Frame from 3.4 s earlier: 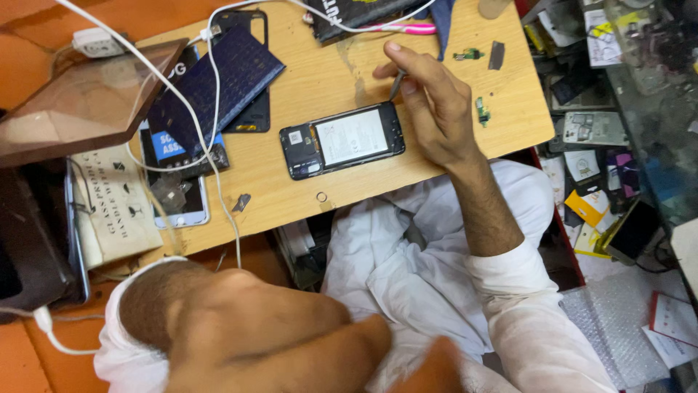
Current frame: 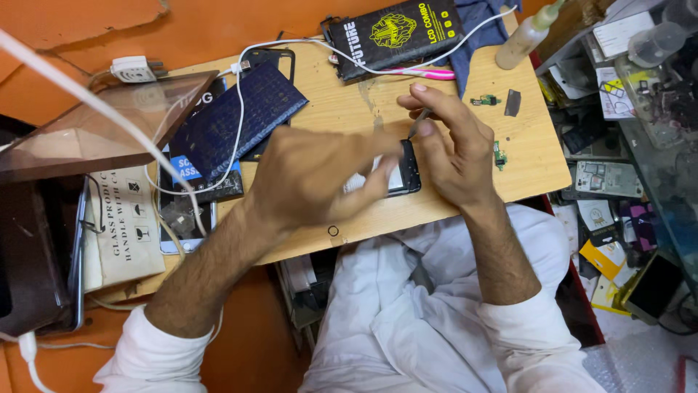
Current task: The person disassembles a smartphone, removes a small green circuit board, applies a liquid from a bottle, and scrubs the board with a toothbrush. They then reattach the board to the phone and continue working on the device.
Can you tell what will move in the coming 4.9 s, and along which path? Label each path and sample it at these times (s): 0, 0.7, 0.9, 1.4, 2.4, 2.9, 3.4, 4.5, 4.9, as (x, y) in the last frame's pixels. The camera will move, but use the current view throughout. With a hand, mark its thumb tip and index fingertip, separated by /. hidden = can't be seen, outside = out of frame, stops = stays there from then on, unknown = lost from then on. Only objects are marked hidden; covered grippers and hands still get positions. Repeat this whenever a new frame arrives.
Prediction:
opened black smartphone: (365, 175) (366, 181) (370, 177) (375, 171) (377, 167) (376, 169) (372, 169) stops
silver precision screwdriver: (420, 120) (428, 123) (431, 123) (437, 113) (450, 100) stops
left hand: (372, 179)/(372, 161) (397, 186)/(388, 142) (396, 188)/(388, 142) (376, 200)/(390, 142) (364, 208)/(382, 133) (363, 210)/(386, 134) (412, 84)/(381, 80) (400, 129)/(381, 128) (399, 129)/(383, 128)
right hand: (424, 122)/(422, 92) (433, 120)/(427, 92) (435, 117)/(435, 92) (436, 109)/(435, 80) (441, 104)/(439, 81) (443, 104)/(443, 81) (441, 106)/(446, 84) (436, 114)/(472, 71) (439, 115)/(475, 75)

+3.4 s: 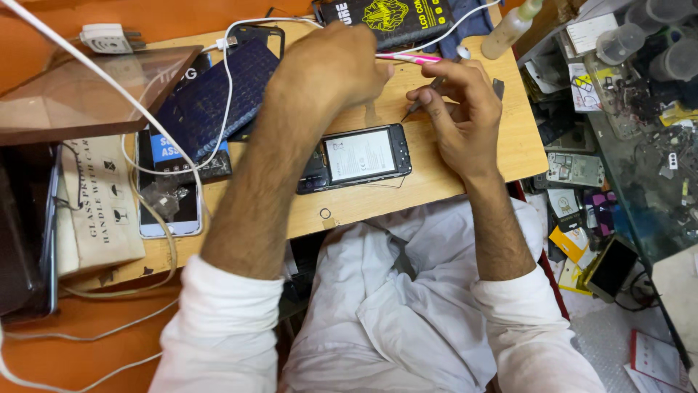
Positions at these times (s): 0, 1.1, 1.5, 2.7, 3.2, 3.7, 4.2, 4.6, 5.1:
silver precision screwdriver: (431, 87) (427, 92) (432, 92) (416, 137) (416, 132) (419, 121) (428, 121) (447, 114) (437, 65)
left hand: (391, 71)/(359, 67) (379, 118)/(360, 116) (378, 118)/(362, 116) (382, 139)/(367, 122) (387, 139)/(371, 124) (386, 135)/(371, 120) stops
right hand: (420, 93)/(425, 70) (415, 102)/(450, 57) (418, 103)/(453, 62) (405, 141)/(427, 113) (422, 135)/(428, 112) (418, 128)/(420, 105) (414, 132)/(435, 97) (430, 126)/(465, 82) (418, 94)/(430, 33)

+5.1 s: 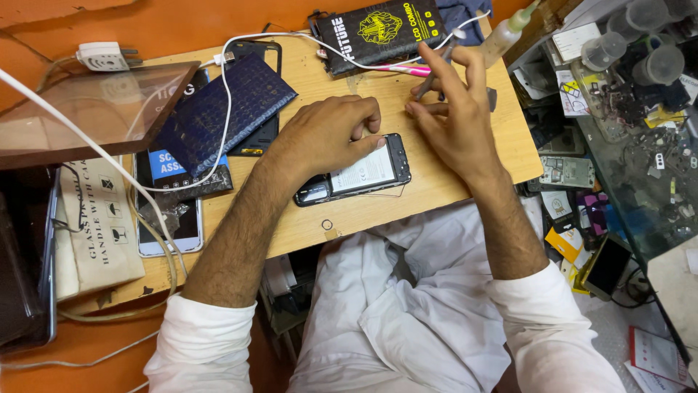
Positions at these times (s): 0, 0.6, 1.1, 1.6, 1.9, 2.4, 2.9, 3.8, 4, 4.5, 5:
silver precision screwdriver: (431, 76) (422, 105) (421, 105) (423, 102) (428, 100) (436, 82) (373, 31) (370, 41) (401, 78) (402, 58) (423, 124)
left hand: (381, 145)/(366, 130) (380, 144)/(365, 130) (380, 146)/(366, 131) (380, 146)/(366, 131) (379, 146)/(365, 132) (380, 146)/(366, 131) (259, 10)/(251, 23) (291, 42)/(280, 46) (330, 83)/(320, 81) (343, 91)/(325, 84) (303, 72)/(293, 66)
right hand: (412, 105)/(422, 46) (416, 120)/(414, 82) (415, 119)/(413, 83) (416, 116)/(415, 78) (418, 114)/(419, 77) (430, 98)/(430, 58) (368, 53)/(368, 4) (366, 54)/(366, 1) (394, 90)/(415, 45) (401, 63)/(427, 28) (410, 144)/(457, 102)

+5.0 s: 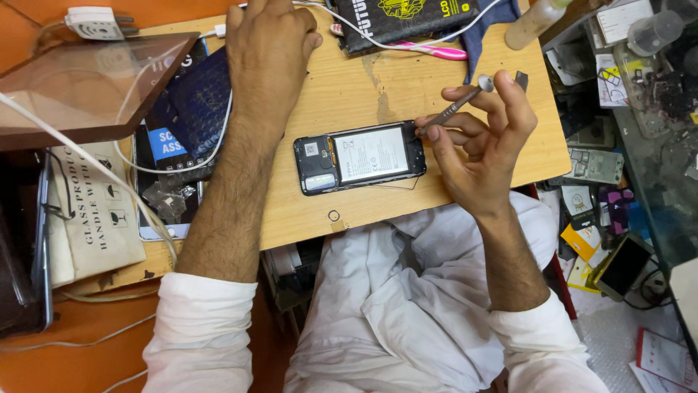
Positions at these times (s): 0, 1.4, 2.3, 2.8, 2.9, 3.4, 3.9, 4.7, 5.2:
silver precision screwdriver: (453, 108) (441, 142) (440, 134) (446, 132) (454, 131) (476, 139) (451, 155) (439, 165) (452, 162)
left hand: (320, 40)/(308, 32) (395, 144)/(397, 121) (401, 144)/(402, 121) (403, 143)/(402, 120) (407, 146)/(407, 124) (394, 107)/(381, 100) (309, 31)/(293, 28) (308, 25)/(302, 22) (405, 172)/(410, 155)
right hand: (434, 130)/(496, 86) (439, 148)/(454, 125) (445, 139)/(453, 118) (436, 153)/(468, 111) (437, 151)/(482, 105) (457, 150)/(528, 109) (439, 168)/(477, 133) (445, 165)/(463, 148) (452, 161)/(473, 141)

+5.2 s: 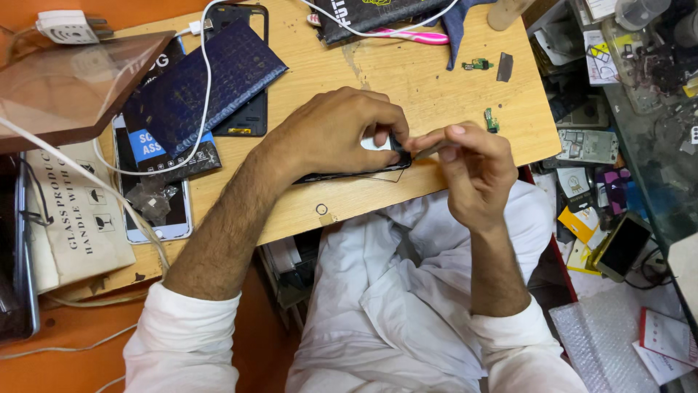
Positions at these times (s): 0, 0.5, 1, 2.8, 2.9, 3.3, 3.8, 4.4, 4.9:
silver precision screwdriver: (436, 147) (462, 134) (450, 134) (413, 147) (415, 146) (415, 140) (416, 137) (457, 107) (446, 130)
left hand: (391, 160)/(395, 143) (395, 164)/(398, 145) (384, 146)/(395, 136) (284, 26)/(276, 18) (284, 25)/(277, 18) (338, 50)/(335, 47) (380, 138)/(385, 125) (397, 149)/(394, 134) (289, 28)/(280, 23)
right hand: (437, 146)/(455, 124) (435, 146)/(497, 110) (432, 145)/(482, 104) (410, 155)/(429, 131) (413, 147)/(431, 122) (420, 141)/(430, 122) (415, 145)/(437, 115) (438, 114)/(509, 82) (430, 137)/(489, 111)

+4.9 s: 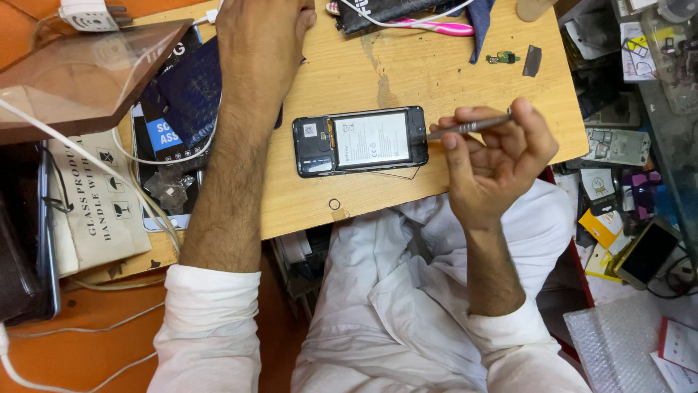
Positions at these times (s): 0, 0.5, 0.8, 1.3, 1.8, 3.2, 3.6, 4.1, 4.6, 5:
silver precision screwdriver: (471, 127) (459, 176) (424, 207) (439, 197) (563, 184) (450, 189) (466, 175) (484, 163) (462, 146) (473, 144)
small black plastic phone cover piece: (417, 135) (417, 135) (417, 135) (428, 133) (417, 59) (382, 54) stops
left hand: (313, 14)/(304, 9) (337, 24)/(329, 10) (408, 135)/(419, 117) (419, 168)/(424, 117) (415, 61)/(406, 57) (417, 116)/(415, 105) (415, 115)/(413, 105) (415, 115)/(416, 105) (418, 132)/(429, 129) (422, 133)/(427, 123)
right hand: (453, 134)/(520, 109) (440, 177)/(494, 185) (412, 209)/(430, 230) (432, 197)/(456, 232) (551, 175)/(680, 200) (444, 199)/(417, 151) (463, 182)/(426, 146) (457, 165)/(445, 142) (428, 152)/(441, 137) (444, 138)/(447, 134)

